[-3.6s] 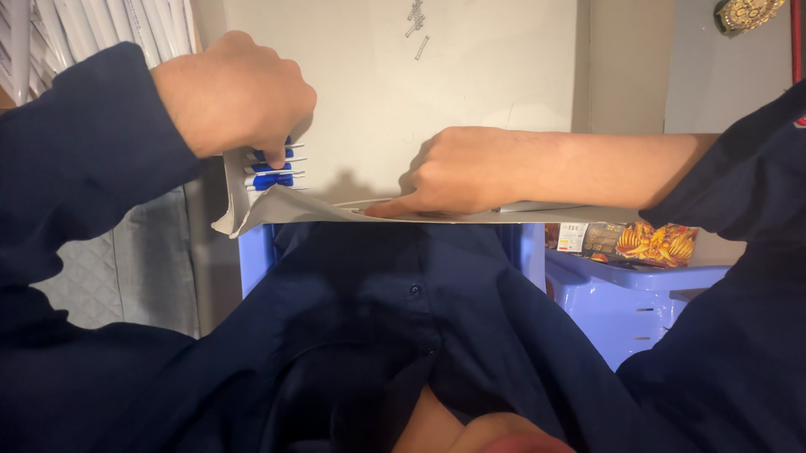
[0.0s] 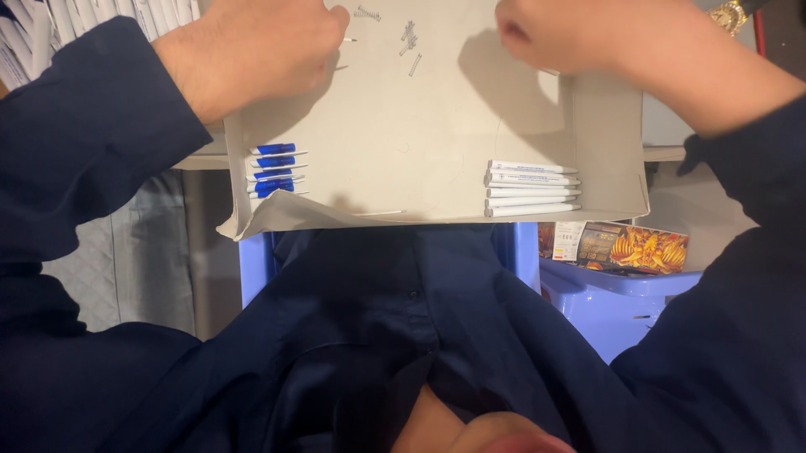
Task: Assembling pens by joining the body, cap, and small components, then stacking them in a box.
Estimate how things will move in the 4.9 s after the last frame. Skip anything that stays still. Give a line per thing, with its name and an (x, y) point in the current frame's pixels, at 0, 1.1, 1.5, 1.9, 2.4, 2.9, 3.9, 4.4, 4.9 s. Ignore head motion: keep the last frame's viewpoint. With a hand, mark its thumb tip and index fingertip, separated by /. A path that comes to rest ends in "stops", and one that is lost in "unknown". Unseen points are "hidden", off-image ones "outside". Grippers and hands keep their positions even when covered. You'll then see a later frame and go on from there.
white pen barrel: (531, 166) (531, 166) (531, 166) (531, 166) (531, 166) (531, 166) (455, 106) (449, 105) (450, 116)
thin ink refill: (349, 39) (415, 75) (417, 83) (416, 85) (417, 85) (409, 78) (430, 99) (433, 97) (440, 75)
small metal spring: hidden hidden (433, 84) (430, 84) (427, 85) (415, 80) (439, 102) (440, 101) hidden
left hand: (294, 37)/(288, 48) (414, 112)/(393, 75) (406, 88)/(369, 83) (407, 94)/(372, 87) (407, 93)/(371, 85) (394, 84)/(367, 84) (363, 74)/(375, 92) (362, 52)/(368, 99) (416, 60)/(486, 59)
right hand: (515, 29)/(530, 45) (444, 106)/(442, 109) (456, 89)/(462, 90) (449, 90)/(454, 91) (449, 92)/(452, 91) (496, 146)/(515, 135) (466, 109)/(469, 99) (455, 106)/(458, 93) (461, 98)/(473, 99)

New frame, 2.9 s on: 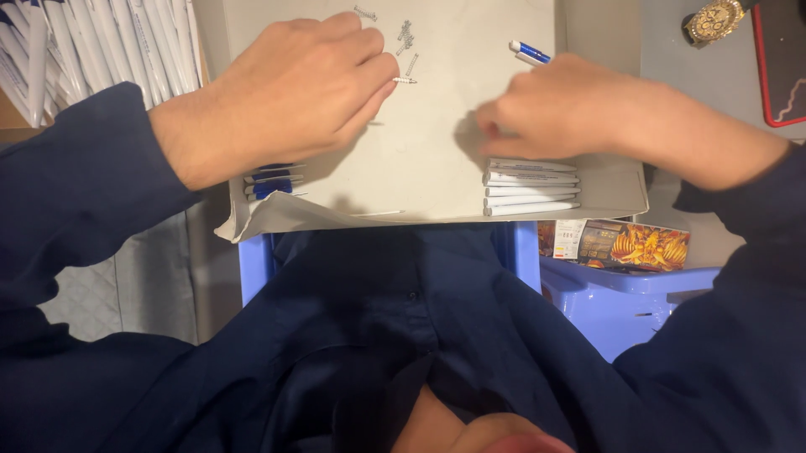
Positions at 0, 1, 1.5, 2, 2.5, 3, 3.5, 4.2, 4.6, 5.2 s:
white pen barrel: (531, 165) (446, 107) (440, 105) (441, 117) (428, 106) (427, 115) (429, 107) (429, 111) stops
thin ink refill: (402, 79) (422, 99) (425, 98) (432, 75) (438, 54) hidden hidden hidden hidden hidden
small metal spring: (408, 81) (431, 102) (432, 102) hidden hidden hidden hidden hidden hidden hidden
small copper-colored pen component: hidden hidden hidden hidden hidden hidden hidden hidden (468, 76) (438, 88)
left hand: (387, 85)/(361, 85) (356, 76)/(367, 93) (353, 53)/(360, 101) (405, 61)/(474, 60) (448, 73)/outside (418, 74)/(450, 67) (409, 82)/(423, 79) (431, 97)/(423, 97) (436, 97)/(430, 88) (434, 95)/(434, 85)
right hand: (490, 146)/(510, 134) (460, 109)/(463, 99) (449, 106)/(452, 93) (454, 99)/(466, 99) (448, 96)/(435, 87) (448, 97)/(455, 101) (540, 27)/(469, 23) (474, 71)/(494, 49) (475, 72)/(468, 80) (451, 83)/(442, 80)

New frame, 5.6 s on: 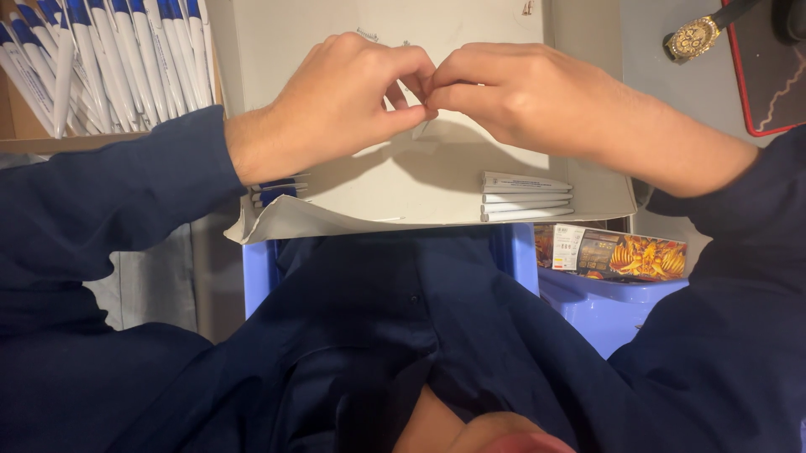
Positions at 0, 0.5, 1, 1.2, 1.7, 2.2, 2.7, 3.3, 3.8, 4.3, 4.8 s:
white pen barrel: (422, 126) (424, 121) (424, 118) (425, 114) (438, 126) (447, 106) (471, 71) (500, 68) (489, 67) (474, 77) (463, 98)
blue pen cap with white clip: (521, 70) (521, 70) (512, 62) (483, 31) (437, 61) (447, 53) (438, 8) (430, 36) (415, 68) (415, 86) (403, 106)
small copper-colored pen component: (433, 100) (434, 98) (431, 99) (432, 81) (435, 85) (443, 64) (451, 42) hidden hidden hidden hidden
left hand: (424, 107)/(425, 99) (430, 111)/(425, 101) (426, 110)/(423, 98) (433, 98)/(435, 55) (438, 105)/(450, 54) (441, 83)/(448, 41) (412, 13)/(420, 46) (408, 48)/(415, 44) (401, 68)/(403, 61) (407, 90)/(400, 110) (412, 116)/(422, 114)
right hand: (466, 89)/(439, 103) (496, 50)/(486, 53) (521, 67)/(514, 67) (492, 37)/(495, 42) (444, 72)/(450, 57) (439, 126)/(433, 29) (469, 93)/(465, 86) (482, 71)/(480, 67) (476, 77)/(463, 66) (462, 87)/(451, 77) (452, 107)/(444, 102)

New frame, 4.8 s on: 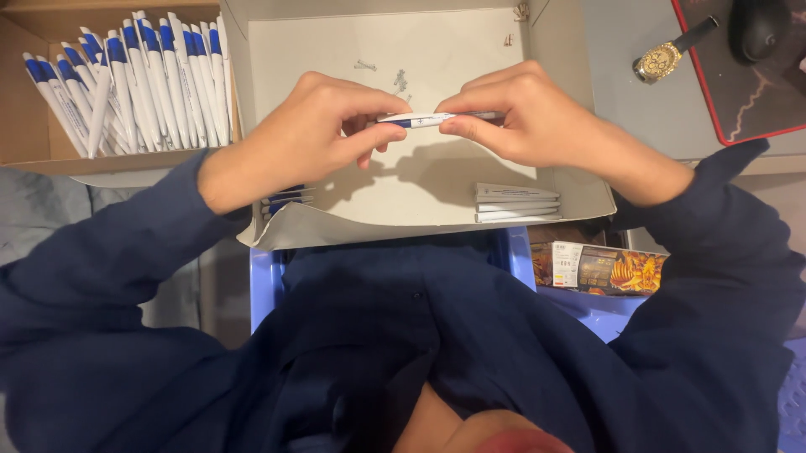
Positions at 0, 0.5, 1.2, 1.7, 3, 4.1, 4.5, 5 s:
white pen barrel: (451, 118) (427, 125) (429, 106) (428, 129) (439, 132) stops
blue pen cap with white clip: (398, 121) (395, 127) (348, 115) (349, 139) (369, 141) (372, 140) stops
left hand: (407, 133)/(416, 133) (407, 137)/(411, 127) (372, 120)/(372, 119) (371, 139)/(366, 148) (367, 147)/(395, 124) (375, 146)/(396, 128) (375, 147)/(396, 129) (379, 149)/(390, 133)
right hand: (442, 127)/(435, 123) (440, 121)/(435, 147) (479, 126)/(456, 83) (490, 135)/(479, 120) (488, 129)/(481, 134) (495, 124)/(491, 142) (497, 121)/(499, 150) (500, 116)/(502, 147)

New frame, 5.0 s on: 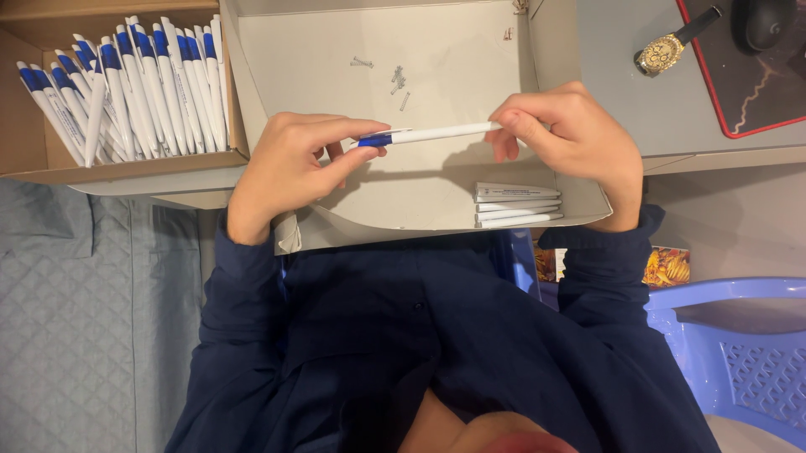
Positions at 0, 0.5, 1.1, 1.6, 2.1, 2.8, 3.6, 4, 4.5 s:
left hand: (377, 151)/(388, 134) (370, 145)/(383, 156) (374, 151)/(382, 140) (371, 152)/(380, 132) (367, 152)/(375, 130) (367, 142)/(369, 133) (371, 144)/(379, 141) stops
right hand: (500, 114)/(503, 146) (489, 130)/(490, 134) (489, 131)/(490, 151) (489, 125)/(488, 153) (490, 127)/(497, 162) (489, 145)/(488, 148) (490, 141)/(487, 152) (490, 138)/(489, 153) (491, 135)/(497, 164)

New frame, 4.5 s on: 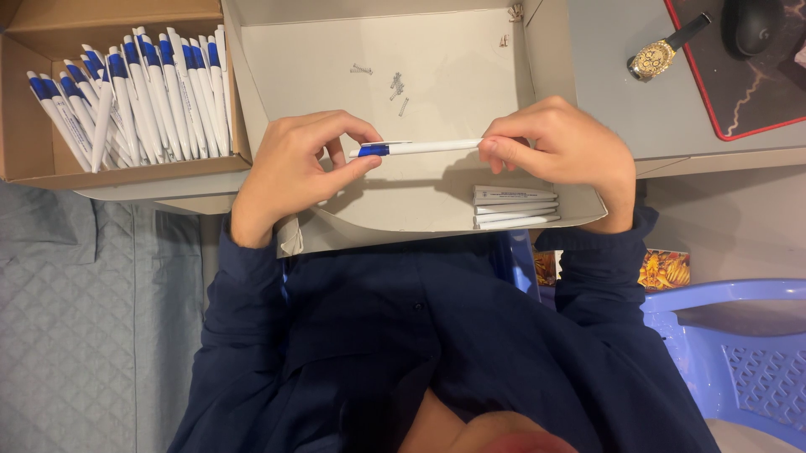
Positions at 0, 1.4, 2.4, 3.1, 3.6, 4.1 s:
left hand: (373, 156)/(376, 143) (363, 141)/(369, 165) (370, 155)/(375, 139) (369, 161)/(373, 146) (366, 140)/(371, 153) (370, 147)/(374, 158)
right hand: (486, 140)/(492, 168) (487, 145)/(478, 151) (483, 140)/(491, 169) (483, 139)/(498, 177) (487, 148)/(475, 138) (485, 146)/(471, 149)

